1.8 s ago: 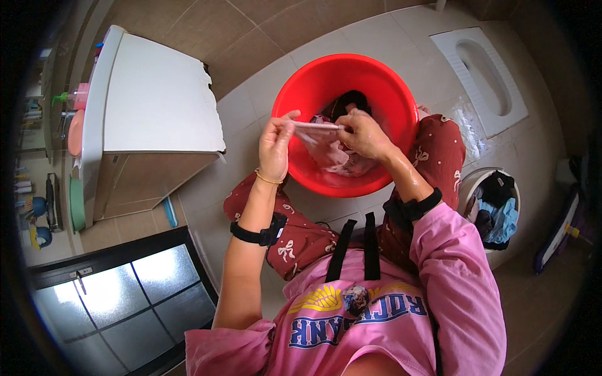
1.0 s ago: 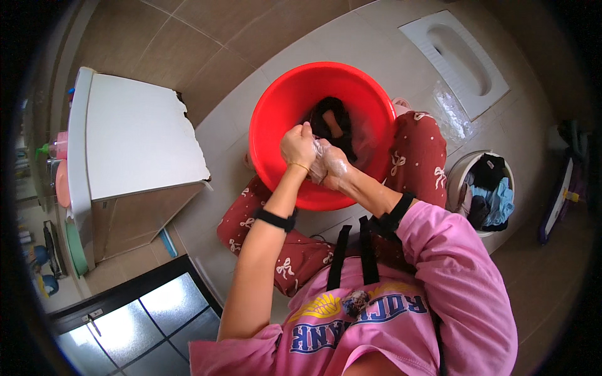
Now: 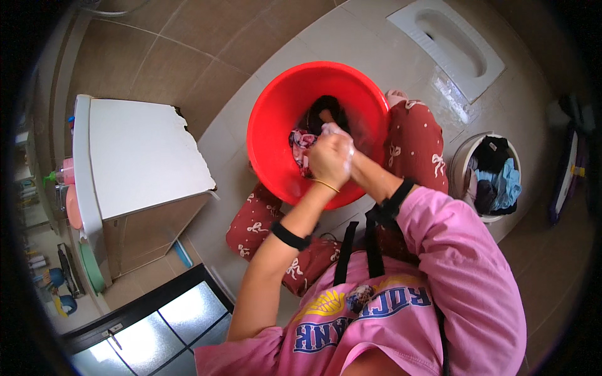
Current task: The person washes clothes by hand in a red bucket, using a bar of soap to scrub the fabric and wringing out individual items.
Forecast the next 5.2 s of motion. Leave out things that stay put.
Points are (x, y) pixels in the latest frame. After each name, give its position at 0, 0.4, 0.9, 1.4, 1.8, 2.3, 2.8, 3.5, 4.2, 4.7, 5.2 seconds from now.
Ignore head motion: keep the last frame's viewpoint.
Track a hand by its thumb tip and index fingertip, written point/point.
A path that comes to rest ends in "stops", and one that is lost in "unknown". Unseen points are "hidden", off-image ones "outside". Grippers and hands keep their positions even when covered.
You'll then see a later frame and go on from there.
light pink underwear: (333, 132) (288, 151) (305, 144) (320, 136) (326, 138) (315, 130) (306, 164) (322, 167) (328, 144) (332, 127) (313, 152)
left hand: (331, 128)/(328, 136) (278, 123)/(282, 137) (295, 153)/(293, 136) (329, 142)/(325, 145) (328, 144)/(323, 147) (334, 142)/(324, 146) (291, 135)/(294, 144) (317, 129)/(314, 136) (350, 152)/(344, 150) (333, 130)/(343, 119) (313, 137)/(309, 137)
right hand: (326, 133)/(332, 135) (286, 154)/(291, 159) (312, 131)/(307, 134) (309, 132)/(305, 137) (311, 139)/(309, 139) (302, 133)/(300, 134) (297, 137)/(296, 143) (317, 134)/(315, 138) (346, 128)/(342, 123) (344, 117)/(350, 120) (315, 137)/(307, 140)

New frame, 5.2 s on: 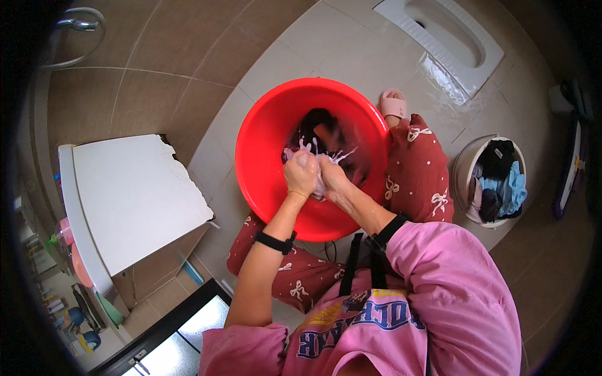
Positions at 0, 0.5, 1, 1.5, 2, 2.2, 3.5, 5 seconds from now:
light pink underwear: (316, 174) (331, 165) (332, 165) (333, 165) (325, 160) (330, 162) (330, 176) (303, 191)
left hand: (316, 159)/(311, 158) (322, 137)/(322, 148) (347, 173)/(346, 168) (330, 195)/(342, 175) (326, 146)/(322, 145) (324, 137)/(324, 139) (331, 150)/(326, 153) (281, 181)/(299, 154)
right hand: (317, 156)/(309, 160) (335, 148)/(330, 150) (341, 151)/(341, 144) (323, 144)/(336, 132) (332, 148)/(328, 152) (336, 146)/(336, 149) (332, 150)/(325, 152) (291, 181)/(282, 186)

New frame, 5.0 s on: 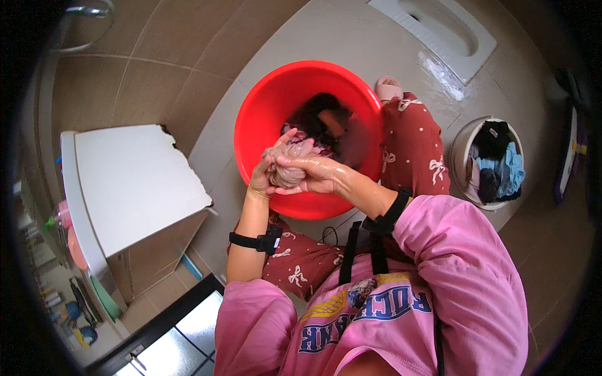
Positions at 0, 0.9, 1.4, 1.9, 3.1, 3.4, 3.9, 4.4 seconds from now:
light pink underwear: (292, 164) (283, 164) (322, 147) (336, 101) (497, 160) stops
black underwear with grey lining: (321, 116) (321, 116) (321, 116) (321, 116) (321, 116) (325, 118) (321, 155) (283, 152)
yellow bar of soap: (331, 122) (331, 122) (331, 122) (331, 122) (331, 122) (332, 133) (333, 150) (235, 129)
left hand: (270, 153)/(289, 132) (255, 134)/(285, 119) (305, 146)/(310, 146) (277, 148)/(277, 146) (304, 130)/(297, 117) (343, 133)/(344, 123) (337, 162)/(330, 159) (250, 125)/(267, 124)
right hand: (279, 154)/(272, 160) (266, 162)/(274, 180) (284, 170)/(283, 163) (350, 130)/(347, 122) (307, 83)/(302, 83) (317, 68)/(313, 66) (307, 75)/(303, 74) (307, 144)/(289, 135)

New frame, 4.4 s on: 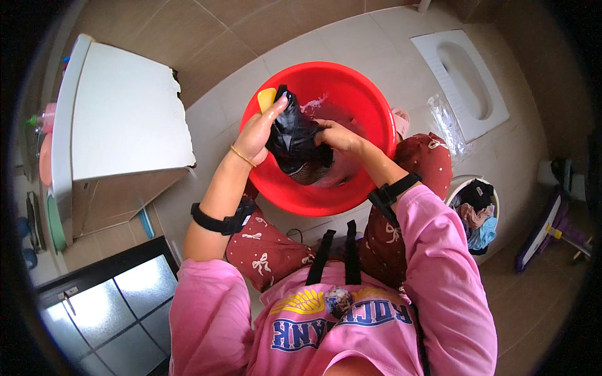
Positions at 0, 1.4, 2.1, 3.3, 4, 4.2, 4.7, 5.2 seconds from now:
black underwear with grey lining: (297, 139) (346, 134) (313, 151) (290, 178) (264, 172) (258, 173) (257, 161) (318, 156)
yellow bar of soap: (266, 100) (299, 142) (299, 142) (299, 142) (321, 161) (294, 148) (304, 176) (267, 174)
left hand: (282, 102)/(295, 107) (360, 139)/(351, 130) (291, 112)/(304, 120) (280, 177)/(278, 174) (257, 203)/(250, 194) (260, 193)/(248, 189) (237, 144)/(236, 138) (287, 158)/(292, 139)
right hand: (318, 141)/(303, 126) (341, 119)/(334, 122) (309, 143)/(316, 130) (307, 144)/(308, 142) (303, 154)/(308, 144) (303, 162)/(297, 156) (298, 190)/(306, 177) (267, 170)/(274, 150)

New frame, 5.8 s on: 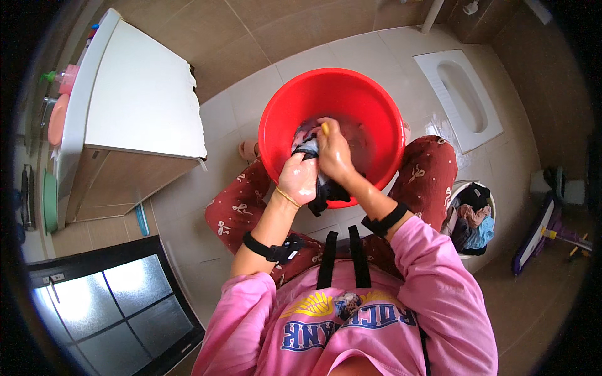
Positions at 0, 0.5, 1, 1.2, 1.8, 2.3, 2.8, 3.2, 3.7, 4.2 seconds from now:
black underwear with grey lining: (314, 169) (337, 167) (315, 153) (329, 137) (305, 182) (311, 158) (341, 151) (316, 136) (331, 156) (357, 175)
yellow bar of soap: (325, 130) (363, 122) (303, 196) (303, 158) (346, 128) (316, 135) stops
left hand: (311, 146)/(331, 139) (316, 156)/(327, 157) (304, 135)/(308, 125) (298, 133)/(320, 129) (286, 160)/(296, 150) (289, 141)/(297, 133) (302, 114)/(316, 124) (302, 103)/(311, 115) (317, 131)/(319, 136) (348, 129)/(341, 137)
right hand: (325, 135)/(324, 123) (350, 134)/(346, 129) (312, 197)/(307, 185) (306, 156)/(299, 143) (333, 124)/(344, 116) (326, 155)/(323, 140) (362, 123)/(356, 134) (332, 142)/(334, 133) (348, 124)/(345, 130) (353, 130)/(342, 136)

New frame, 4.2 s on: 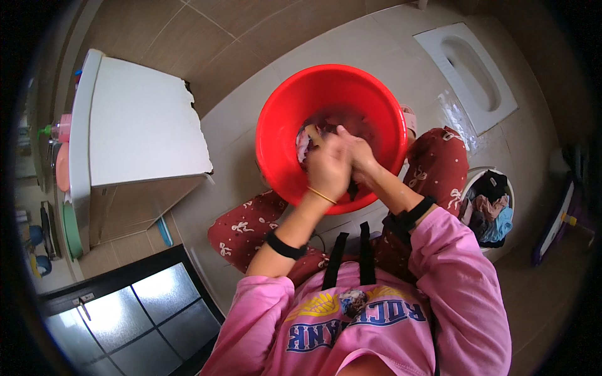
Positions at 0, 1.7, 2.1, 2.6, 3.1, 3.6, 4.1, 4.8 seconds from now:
black underwear with grey lining: (352, 180) hidden (311, 166) (337, 173) (324, 173) (343, 185) (320, 161) (322, 171)
left hand: (335, 134)/(330, 143) (352, 138)/(355, 149) (339, 136)/(339, 150) (316, 136)/(316, 152) (294, 157)/(299, 161) (334, 139)/(332, 152) (357, 155)/(350, 165) (357, 155)/(354, 162)
right hand: (343, 133)/(332, 141) (340, 142)/(340, 148) (337, 144)/(334, 152) (338, 136)/(345, 152) (332, 163)/(336, 166) (332, 137)/(324, 150) (338, 139)/(332, 147) (338, 136)/(338, 147)

